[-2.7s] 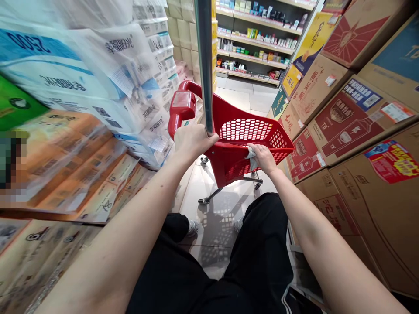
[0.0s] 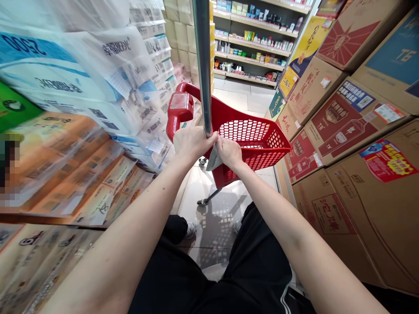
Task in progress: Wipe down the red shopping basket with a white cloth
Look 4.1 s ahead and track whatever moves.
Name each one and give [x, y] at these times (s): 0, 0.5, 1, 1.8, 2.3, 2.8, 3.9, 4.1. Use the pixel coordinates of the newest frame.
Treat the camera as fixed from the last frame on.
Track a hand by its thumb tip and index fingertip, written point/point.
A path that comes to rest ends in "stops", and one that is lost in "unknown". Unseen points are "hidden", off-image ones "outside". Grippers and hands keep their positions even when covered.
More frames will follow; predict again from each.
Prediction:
left hand: [218, 134]/[206, 138] [219, 139]/[210, 143] [220, 148]/[209, 147] [221, 146]/[202, 150] [213, 145]/[208, 146] [206, 136]/[201, 144] [209, 131]/[202, 140] [210, 131]/[203, 140]
right hand: [215, 136]/[216, 145] [219, 134]/[221, 146] [225, 135]/[223, 147] [222, 142]/[220, 144] [224, 134]/[223, 145] [224, 134]/[223, 144] [223, 133]/[222, 143] [228, 135]/[225, 144]

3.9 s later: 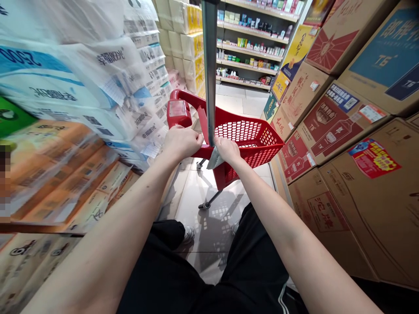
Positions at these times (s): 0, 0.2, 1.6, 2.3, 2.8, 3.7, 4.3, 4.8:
red shopping basket cart: [228, 142] [229, 141] [229, 140] [230, 137] stops
white cloth: [215, 157] [215, 156] [215, 153] [216, 151] [220, 152] [224, 152] [234, 153] [235, 152]
left hand: [201, 135]/[195, 144] [202, 135]/[196, 144] [205, 133]/[200, 139] [209, 130]/[205, 136] [211, 132]/[207, 139] [211, 129]/[208, 136] [221, 135]/[212, 144] [222, 130]/[217, 139]
right hand: [216, 136]/[216, 146] [220, 138]/[219, 147] [228, 138]/[220, 134] [218, 139]/[220, 141] [227, 139]/[222, 143] [231, 133]/[223, 138] [238, 132]/[230, 140] [244, 142]/[235, 137]

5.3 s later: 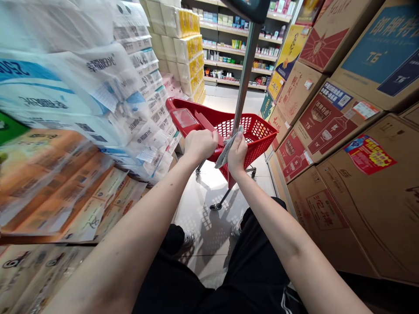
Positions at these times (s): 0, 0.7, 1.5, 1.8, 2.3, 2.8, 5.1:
white cloth: [227, 149] [230, 145] [230, 151] [231, 152] [236, 145] [239, 145] [246, 145]
left hand: [215, 133]/[211, 143] [216, 131]/[213, 142] [217, 132]/[213, 141] [217, 133]/[213, 143] [215, 132]/[212, 142] [218, 133]/[214, 143] [221, 132]/[220, 139]
right hand: [240, 135]/[228, 130] [228, 137]/[230, 135] [229, 143]/[226, 138] [234, 145]/[230, 139] [240, 136]/[232, 142] [243, 136]/[236, 143] [251, 144]/[243, 139]

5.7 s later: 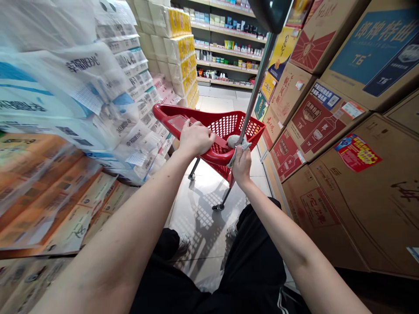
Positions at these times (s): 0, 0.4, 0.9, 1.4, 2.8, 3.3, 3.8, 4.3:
white cloth: [237, 147] [238, 154] [236, 155] [231, 157] [231, 149] stops
right hand: [240, 148]/[240, 137] [237, 160]/[240, 145] [237, 157]/[234, 148] [231, 145]/[230, 147] [226, 161]/[221, 150] [223, 141]/[223, 151] [222, 145]/[222, 153] [218, 140]/[222, 153]

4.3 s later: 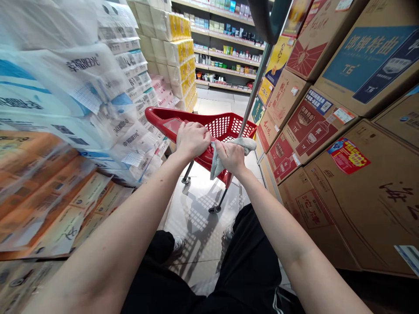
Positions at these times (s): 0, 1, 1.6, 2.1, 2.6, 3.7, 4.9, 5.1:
white cloth: [228, 150] [235, 151] [237, 148] [239, 146] [236, 149] stops
right hand: [215, 142]/[219, 155] [225, 145]/[227, 155] unknown

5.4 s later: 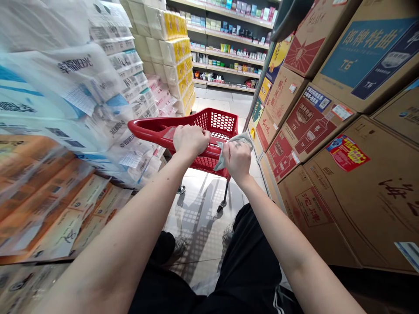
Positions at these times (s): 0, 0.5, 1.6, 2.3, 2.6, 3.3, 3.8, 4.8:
left hand: [207, 131]/[204, 137] [207, 131]/[204, 137] [210, 133]/[203, 139] [199, 129]/[193, 137] [198, 128]/[193, 135] [199, 128]/[192, 135] [201, 129]/[194, 137] [205, 127]/[199, 136]
right hand: [225, 143]/[226, 150] [223, 147]/[225, 149] [222, 142]/[225, 150] [219, 141]/[224, 150] [218, 142]/[221, 149] [225, 153]/[225, 145] [237, 143]/[235, 143] [227, 138]/[228, 143]

